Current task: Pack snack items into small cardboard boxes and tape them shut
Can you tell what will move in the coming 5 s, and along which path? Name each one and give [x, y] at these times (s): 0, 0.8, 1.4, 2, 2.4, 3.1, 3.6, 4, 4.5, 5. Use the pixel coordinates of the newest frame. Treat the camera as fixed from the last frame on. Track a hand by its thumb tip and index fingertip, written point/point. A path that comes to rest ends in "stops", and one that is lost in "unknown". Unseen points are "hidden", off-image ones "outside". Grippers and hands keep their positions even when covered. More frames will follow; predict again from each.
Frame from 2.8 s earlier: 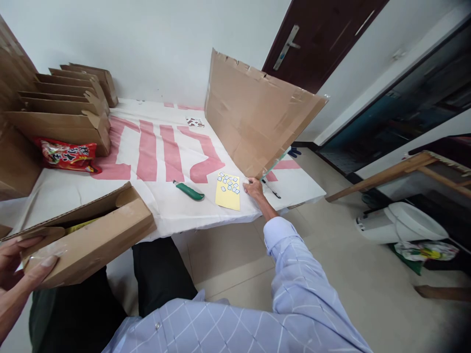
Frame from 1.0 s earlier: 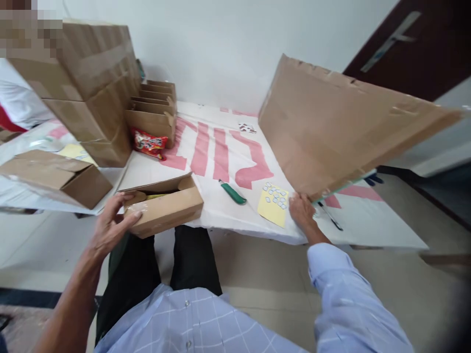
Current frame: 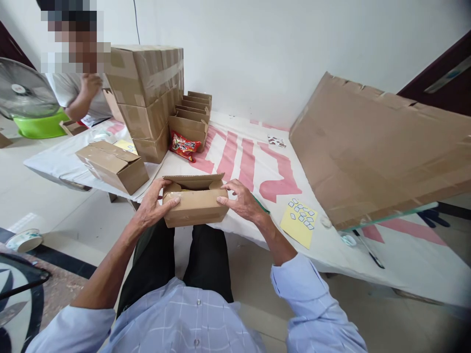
small brown cardboard box: [194, 200] [194, 203] [198, 200] [198, 205] [199, 206] [213, 184] [243, 170] [237, 178] stops
yellow snack box: hidden [196, 202] [192, 201] [191, 203] [194, 204] [244, 160] [224, 188] [208, 194] [181, 195] [177, 162]
left hand: [179, 199]/[173, 184] [183, 212]/[183, 188] [173, 199]/[173, 178] [161, 197]/[161, 176] [165, 228]/[169, 183] [197, 195]/[196, 163] [212, 182]/[209, 175] [173, 192]/[185, 197] [163, 198]/[165, 197] [160, 166]/[159, 160]
right hand: [218, 197]/[219, 191] [217, 224]/[215, 225] [226, 203]/[231, 205] [207, 215]/[211, 204] [212, 210]/[213, 205] [259, 175]/[263, 164] [239, 201]/[243, 190] [222, 200]/[225, 195] [201, 194]/[214, 173] [175, 175]/[185, 153]

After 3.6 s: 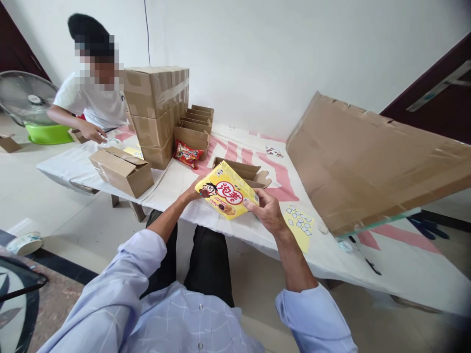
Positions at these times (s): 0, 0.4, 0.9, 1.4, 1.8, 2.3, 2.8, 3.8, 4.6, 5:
small brown cardboard box: [243, 176] [237, 183] [237, 183] [237, 183] [237, 183] [237, 183] [237, 183] [237, 183] [234, 181] [227, 184]
yellow snack box: [226, 191] [211, 197] [186, 197] [184, 167] [184, 196] [182, 199] [182, 181] [176, 184] [179, 188] [174, 191]
left hand: [214, 187]/[211, 180] [179, 195]/[189, 200] [170, 199]/[170, 200] [169, 170]/[167, 165] [172, 198]/[171, 198] [170, 199]/[170, 199] [164, 188]/[164, 176] [170, 191]/[164, 179] [177, 196]/[168, 186] [172, 199]/[164, 190]
right hand: [239, 203]/[243, 194] [224, 202]/[226, 199] [205, 196]/[216, 178] [181, 179]/[191, 159] [184, 204]/[192, 190] [192, 202]/[199, 187] [196, 191]/[210, 168] [219, 218]/[216, 210] [249, 191]/[250, 189] [245, 204]/[241, 201]

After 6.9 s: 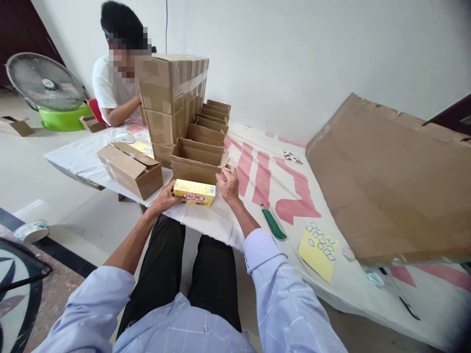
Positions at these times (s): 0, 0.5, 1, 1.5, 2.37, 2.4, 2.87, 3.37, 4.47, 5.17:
small brown cardboard box: [199, 163] [200, 159] [200, 159] [199, 155] [207, 143] [208, 143] [210, 137] stops
yellow snack box: [194, 193] [201, 188] [198, 185] [197, 178] [204, 165] [204, 164] [206, 157] stops
small brown cardboard box: [130, 169] [130, 169] [130, 169] [130, 169] [130, 169] [130, 169] [130, 169] [130, 169] [138, 169] [205, 203]
left hand: [186, 199]/[185, 185] [191, 196]/[182, 191] [191, 195]/[185, 196] [199, 187]/[190, 185] [207, 171]/[198, 169] [207, 170]/[198, 168] [210, 162]/[201, 160] [208, 166]/[205, 162] [118, 152]/[113, 152] [183, 198]/[177, 186]
right hand: [216, 173]/[215, 166] [216, 183]/[218, 169] [206, 190]/[213, 174] [206, 191]/[214, 175] [209, 193]/[212, 182] [209, 193]/[212, 182] [209, 193]/[211, 183] [210, 193]/[210, 185] [208, 193]/[209, 186] [233, 195]/[227, 196]

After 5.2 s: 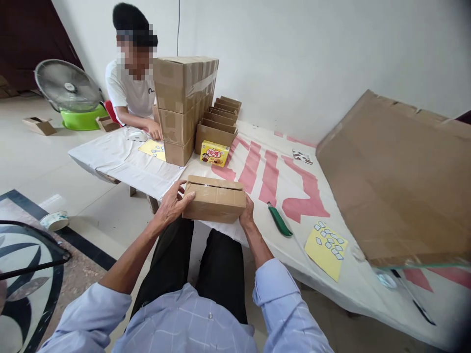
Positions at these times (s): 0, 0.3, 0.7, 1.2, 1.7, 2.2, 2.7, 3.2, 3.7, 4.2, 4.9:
small brown cardboard box: [213, 199] [215, 200] [217, 200] [218, 200] [219, 199] [218, 201] [206, 197] [223, 199] [223, 199] [223, 199] [211, 196]
green utility knife: [280, 221] [280, 221] [278, 218] [276, 220] [270, 214] [262, 209] [255, 202] [248, 185] [229, 179] [266, 172] [265, 218]
left hand: [193, 192]/[187, 182] [197, 194]/[195, 185] [201, 196]/[201, 185] [202, 200]/[197, 189] [195, 190]/[200, 189] [192, 193]/[198, 190] [190, 196]/[193, 188] [201, 196]/[203, 191] [201, 196]/[204, 191] [202, 196]/[205, 186] [203, 201]/[201, 181]
right hand: [241, 192]/[234, 193] [244, 203]/[239, 201] [279, 226]/[278, 224] [280, 230]/[281, 230] [279, 216]/[273, 222] [263, 213]/[260, 216] [254, 207]/[250, 208] [250, 189]/[245, 187] [231, 178]/[230, 178] [264, 171]/[269, 174] [256, 219]/[257, 210]

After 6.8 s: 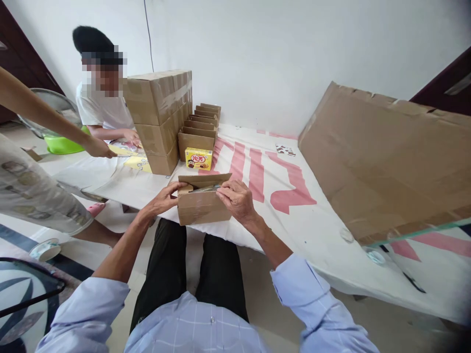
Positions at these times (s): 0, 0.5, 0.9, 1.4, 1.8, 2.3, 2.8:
left hand: [186, 198]/[188, 186] [189, 198]/[183, 199] [190, 201]/[185, 200] stops
right hand: [217, 190]/[215, 195] [200, 212]/[197, 218] [203, 192]/[201, 195] [200, 192]/[198, 195] [199, 193]/[197, 196] [199, 193]/[200, 188] [200, 193]/[198, 195]

